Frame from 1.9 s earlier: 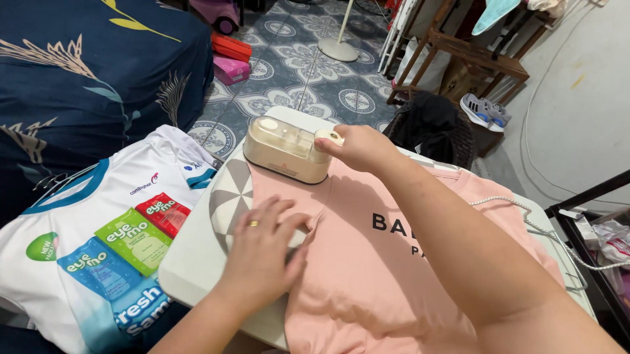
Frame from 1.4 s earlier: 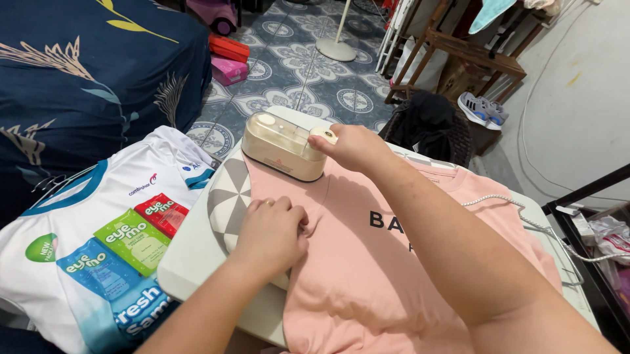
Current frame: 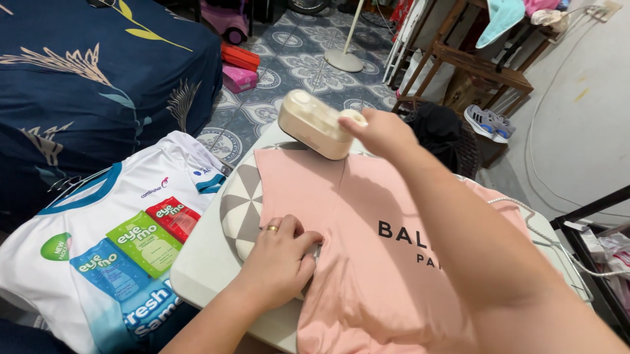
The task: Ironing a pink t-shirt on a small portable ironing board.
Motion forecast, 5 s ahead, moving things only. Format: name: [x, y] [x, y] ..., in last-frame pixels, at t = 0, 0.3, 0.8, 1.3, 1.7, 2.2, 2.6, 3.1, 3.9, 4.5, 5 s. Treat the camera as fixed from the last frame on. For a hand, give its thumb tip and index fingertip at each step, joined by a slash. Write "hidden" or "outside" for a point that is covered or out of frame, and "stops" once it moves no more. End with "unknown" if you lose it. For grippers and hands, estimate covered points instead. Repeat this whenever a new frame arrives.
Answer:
cream handheld steam iron: [323, 125] [341, 170] [345, 162] [336, 152] [311, 192] [294, 180] [278, 199] [291, 176] [291, 153] [336, 149] [380, 195]
left hand: [307, 257]/[317, 238] [330, 267]/[324, 234] [337, 285]/[331, 247] [331, 285]/[327, 246] [330, 332]/[338, 291] [326, 334]/[337, 297] [327, 336]/[337, 297] [328, 336]/[337, 301] [328, 336]/[335, 304] [308, 285]/[305, 258] [274, 150]/[251, 141]
right hand: [341, 119]/[360, 126] [368, 161]/[385, 165] [368, 157]/[387, 154] [361, 147]/[375, 148] [339, 183]/[351, 175] [325, 168]/[333, 163] [309, 190]/[322, 183] [323, 169]/[335, 157] [314, 147]/[334, 140] [362, 140]/[379, 148] [410, 190]/[424, 184]

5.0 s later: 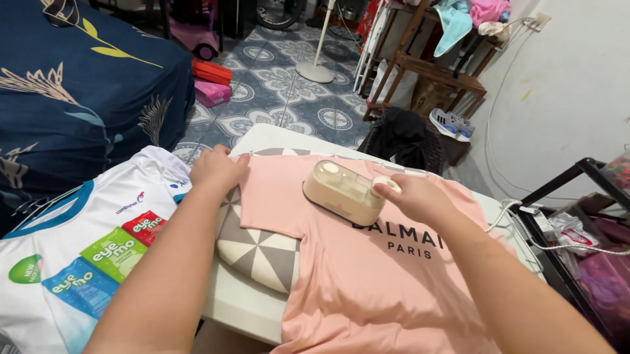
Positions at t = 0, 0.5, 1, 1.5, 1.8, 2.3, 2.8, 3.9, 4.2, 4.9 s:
cream handheld steam iron: [350, 194] [345, 163] [336, 165] [366, 193] [372, 198] [362, 195] [380, 249] [363, 250] [359, 243] [342, 261]
pink Balmain t-shirt: [396, 273] [399, 274] [397, 275] [397, 280] [396, 277] [396, 278] [397, 292] stops
left hand: [248, 158]/[226, 151] [236, 159]/[226, 161] [237, 157]/[230, 158] [237, 152]/[226, 157] [237, 152]/[226, 156] [232, 154]/[224, 157] [231, 157]/[223, 158] [257, 172]/[245, 169] stops
right hand: [376, 186]/[390, 180] [363, 155]/[381, 165] [354, 157]/[371, 160] [391, 183]/[392, 176] [407, 181]/[403, 195] [395, 180]/[396, 195] [422, 232]/[425, 242] [404, 236]/[411, 247] [400, 228]/[405, 235] [380, 242]/[392, 251]

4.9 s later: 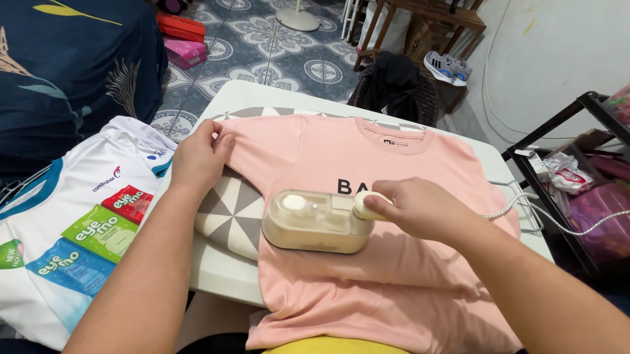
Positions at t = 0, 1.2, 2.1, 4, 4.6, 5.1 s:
cream handheld steam iron: [327, 220] [402, 192] [455, 198] [542, 201] [532, 206] [537, 206]
right hand: [365, 199]/[378, 207] [436, 176]/[445, 190] [487, 187]/[483, 192] [554, 213]/[563, 224] [547, 214]/[565, 223] [473, 244]/[475, 243]

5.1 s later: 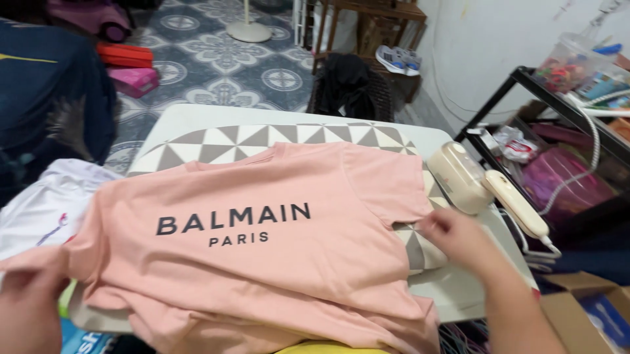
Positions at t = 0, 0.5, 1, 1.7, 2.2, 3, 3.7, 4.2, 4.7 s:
pink Balmain t-shirt: hidden [250, 264] [271, 257] [301, 195] [298, 205] [287, 193] [281, 198] stops
right hand: [426, 225]/[429, 224] [447, 218]/[433, 215] [485, 190]/[419, 203] [437, 73]/[422, 81] [376, 129]/[375, 131] [383, 108]/[374, 114] [374, 101]/[367, 96] [369, 120]/[375, 102] [377, 136]/[387, 117]

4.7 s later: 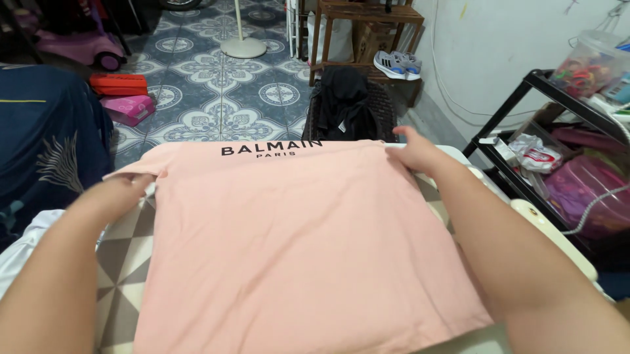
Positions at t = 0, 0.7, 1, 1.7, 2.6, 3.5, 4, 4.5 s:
left hand: [144, 176]/[130, 188] [164, 340]/[135, 323] [127, 342]/[126, 330] outside/[247, 351] outside [146, 330]/[133, 348] [150, 352]/outside outside
right hand: [386, 151]/[395, 130] [461, 272]/[457, 265] [468, 280]/[470, 275] [446, 316]/[444, 290] [463, 330]/[468, 322] [446, 268]/[465, 264] [453, 263]/[459, 263] [466, 272]/[468, 268]

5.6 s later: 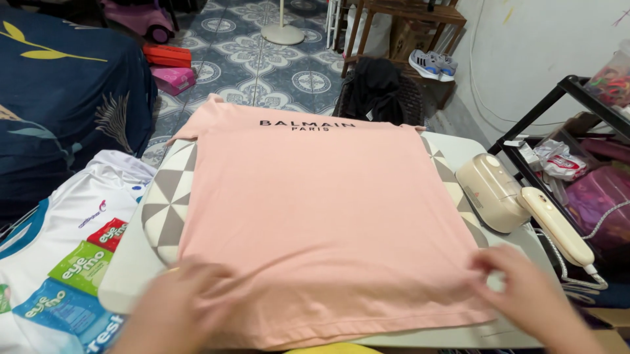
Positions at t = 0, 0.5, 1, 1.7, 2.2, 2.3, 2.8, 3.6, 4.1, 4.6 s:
left hand: [225, 303]/[230, 279] [290, 295]/[293, 289] [295, 172]/[302, 159] [285, 312]/[313, 258] [221, 155]/[225, 144] [225, 145]/[227, 136] [257, 153]/[242, 132] [236, 223]/[207, 181] [285, 305]/[303, 253] [318, 266]/[325, 243]
right hand: [463, 285]/[470, 268] [401, 291]/[398, 280] [341, 204]/[329, 178] [272, 190]/[254, 163] [233, 318]/[190, 282] [229, 318]/[192, 271] [376, 146]/[381, 130] [420, 210]/[438, 179] [400, 302]/[378, 244] [525, 225]/[555, 217]

